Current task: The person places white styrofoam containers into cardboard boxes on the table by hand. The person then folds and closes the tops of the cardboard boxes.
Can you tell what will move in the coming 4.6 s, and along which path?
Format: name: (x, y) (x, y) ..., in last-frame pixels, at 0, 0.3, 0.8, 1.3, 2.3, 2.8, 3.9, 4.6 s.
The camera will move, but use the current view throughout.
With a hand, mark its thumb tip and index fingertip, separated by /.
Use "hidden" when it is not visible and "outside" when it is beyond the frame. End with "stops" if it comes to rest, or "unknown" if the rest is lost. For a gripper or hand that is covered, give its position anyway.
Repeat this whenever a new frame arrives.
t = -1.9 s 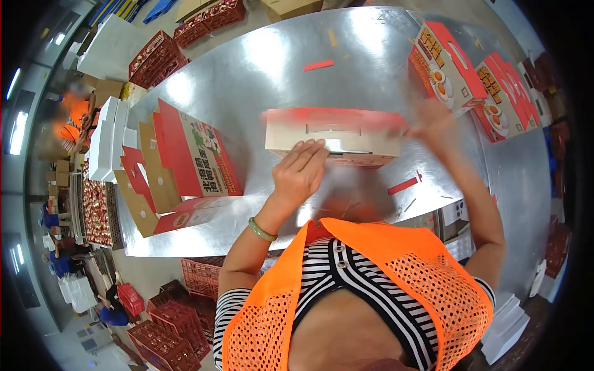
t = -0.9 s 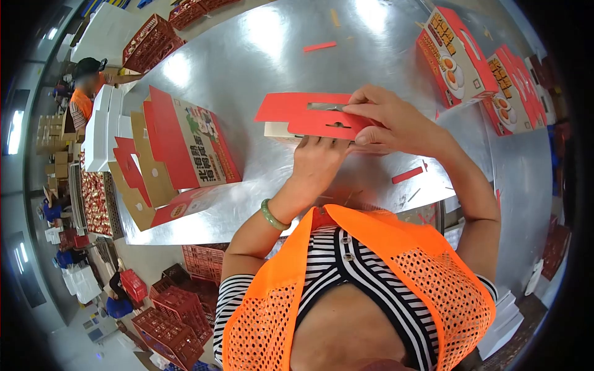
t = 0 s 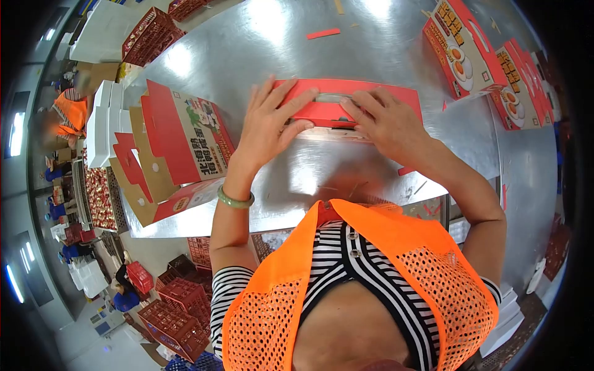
red printed cardboard box: (343, 109) (341, 107) (354, 111) (346, 104) (360, 82) (441, 59) stops
red printed cardboard box: (187, 139) (187, 139) (187, 139) (187, 139) (187, 139) (182, 141) (316, 127) (314, 128)
left hand: (304, 115)/(310, 87) (310, 132)/(320, 99) (320, 138)/(318, 82) (335, 134)/(309, 78) (285, 141)/(257, 110) (215, 185)/(214, 180) (253, 152)/(239, 148) (308, 162)/(306, 155)
right hand: (361, 125)/(347, 100) (361, 131)/(348, 105) (353, 147)/(344, 120) (356, 133)/(346, 118) (378, 92)/(363, 56) (219, 176)/(200, 167) (387, 153)/(381, 127) (348, 157)/(344, 152)

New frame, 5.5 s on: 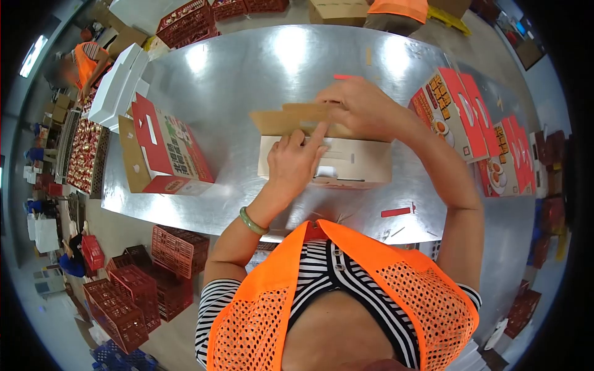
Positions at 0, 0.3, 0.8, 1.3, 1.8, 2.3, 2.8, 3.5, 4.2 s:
left hand: (323, 147)/(323, 122) (323, 145)/(323, 122) (329, 152)/(333, 126) (312, 179)/(325, 163) (305, 192)/(314, 171) (298, 173)/(317, 151) (297, 176)/(315, 150) (321, 188)/(313, 140) (326, 186)/(315, 132)
right hand: (332, 112)/(327, 111) (383, 107)/(391, 110) (352, 112)/(344, 115) (347, 171)/(331, 151) (341, 180)/(327, 159) (343, 179)/(330, 159) (344, 183)/(329, 158) (331, 181)/(327, 165) (328, 173)/(332, 138)

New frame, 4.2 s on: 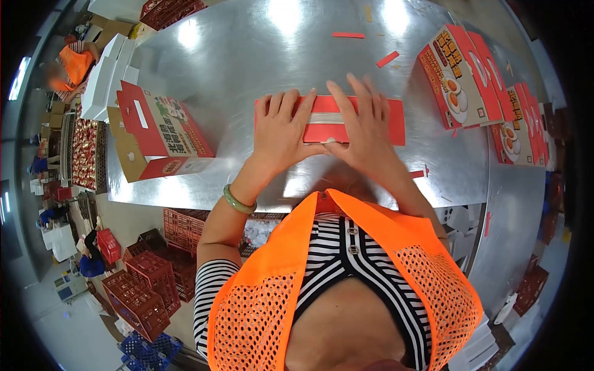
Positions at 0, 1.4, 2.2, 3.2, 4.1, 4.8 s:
red printed cardboard box: (329, 121) (441, 82) stops
red printed cardboard box: (159, 133) (186, 139) (323, 131) (323, 134) (318, 131) (318, 129)
left hand: (331, 150)/(313, 92) (164, 187)/(165, 175) (266, 180)/(238, 155) (283, 176)/(271, 149) (271, 158)/(259, 146) (289, 168)/(289, 163)
right hand: (331, 136)/(333, 97) (237, 133)/(235, 139) (365, 77)/(369, 73) (388, 156)/(381, 116) (372, 149)/(390, 117) (359, 174)/(364, 175)

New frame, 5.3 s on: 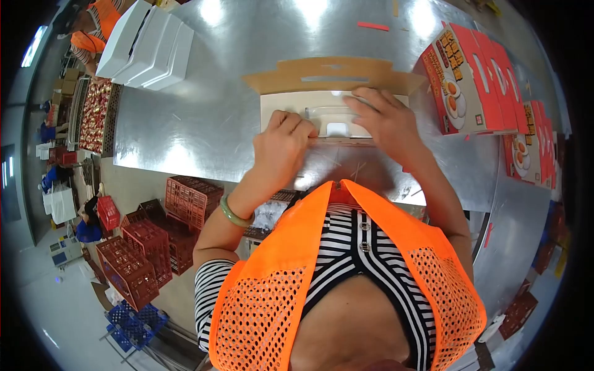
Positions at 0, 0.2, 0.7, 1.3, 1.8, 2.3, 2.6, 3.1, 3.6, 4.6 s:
red printed cardboard box: (334, 108) (334, 105) (333, 106) (332, 116) (334, 116) (337, 113) (336, 114) (338, 114) (337, 117) (435, 68)
left hand: (306, 139)/(306, 134) (314, 175)/(319, 148) (322, 126)/(326, 101) (335, 153)/(334, 134) (321, 156)/(326, 140) (311, 136)/(319, 107) (311, 140)/(319, 108) (315, 144)/(321, 113) (316, 147)/(324, 115) (328, 129)/(327, 92)
right hand: (359, 122)/(356, 102) (349, 128)/(349, 99) (356, 114)/(356, 105) (336, 143)/(339, 126) (353, 137)/(339, 113) (357, 132)/(339, 113) (360, 135)/(340, 115) (364, 144)/(342, 119) (376, 150)/(361, 123) (433, 90)/(442, 63)

